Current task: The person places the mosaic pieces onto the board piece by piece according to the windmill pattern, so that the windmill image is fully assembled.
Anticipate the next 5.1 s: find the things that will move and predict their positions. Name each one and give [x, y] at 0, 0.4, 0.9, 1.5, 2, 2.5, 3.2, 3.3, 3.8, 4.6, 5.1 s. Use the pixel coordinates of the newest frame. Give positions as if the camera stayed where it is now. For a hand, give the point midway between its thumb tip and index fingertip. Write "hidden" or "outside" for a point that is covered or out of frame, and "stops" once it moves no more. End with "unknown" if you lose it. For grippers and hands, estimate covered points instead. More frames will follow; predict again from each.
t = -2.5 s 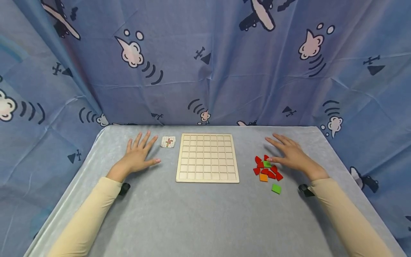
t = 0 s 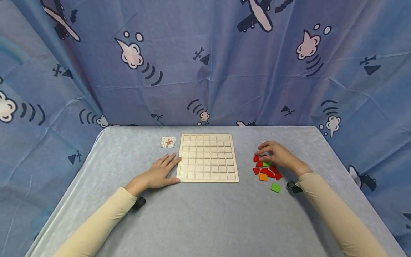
red quarter-circle mosaic piece: [256, 158] [256, 159] [256, 157] [250, 153] [234, 145] [217, 143] [207, 142] stops
right hand: [264, 157] [263, 158] [263, 157] [258, 151] [243, 144] [226, 141] [216, 140] stops

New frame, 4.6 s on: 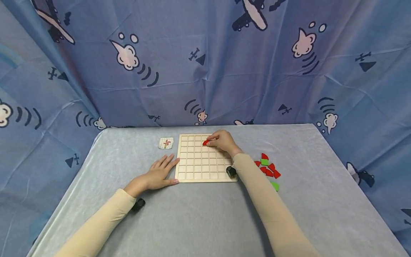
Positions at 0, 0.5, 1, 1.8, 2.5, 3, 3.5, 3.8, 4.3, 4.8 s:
right hand: [214, 141] [214, 141] [213, 141] [213, 142] [217, 140] [230, 142] [255, 151] [262, 159] [271, 164] [279, 164]

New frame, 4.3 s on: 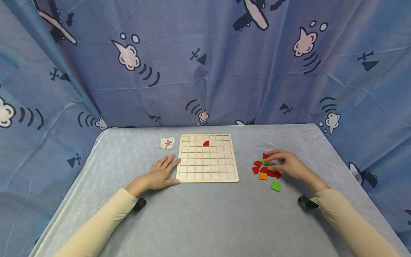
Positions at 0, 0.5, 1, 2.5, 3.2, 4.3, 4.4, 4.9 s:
red quarter-circle mosaic piece: [273, 167] [273, 167] [273, 167] [273, 167] [273, 167] [272, 166] [272, 165] [260, 161]
right hand: [273, 165] [280, 164] [281, 164] [280, 167] [281, 169] [279, 167] [279, 166] [267, 162]

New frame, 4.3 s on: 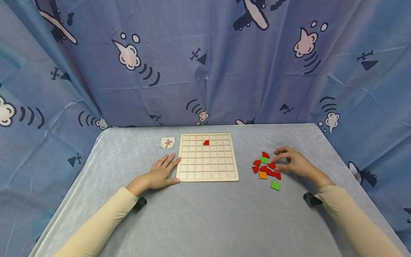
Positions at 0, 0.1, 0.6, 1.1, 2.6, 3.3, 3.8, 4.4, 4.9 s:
red quarter-circle mosaic piece: [272, 166] [272, 165] [260, 161] [237, 154] [207, 148] stops
right hand: [279, 166] [279, 165] [267, 161] [245, 156] [214, 148] stops

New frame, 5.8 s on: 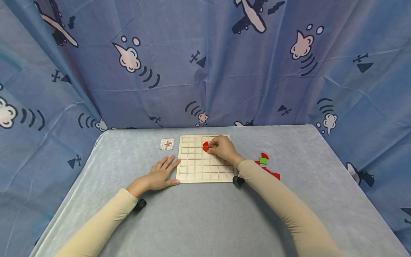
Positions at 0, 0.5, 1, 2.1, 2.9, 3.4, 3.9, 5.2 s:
red quarter-circle mosaic piece: [258, 163] [258, 163] [258, 163] [258, 163] [258, 163] [256, 163] [256, 163] [231, 153]
right hand: [215, 149] [219, 149] [237, 146] [270, 155] [265, 163] [264, 163] [263, 163] [238, 152]

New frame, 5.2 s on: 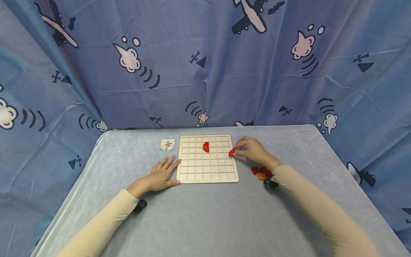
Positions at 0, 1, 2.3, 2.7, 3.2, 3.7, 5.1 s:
red quarter-circle mosaic piece: [232, 153] [215, 150] stops
right hand: [239, 152] [222, 148] [221, 148] [220, 148] [221, 148] [221, 148] [228, 141]

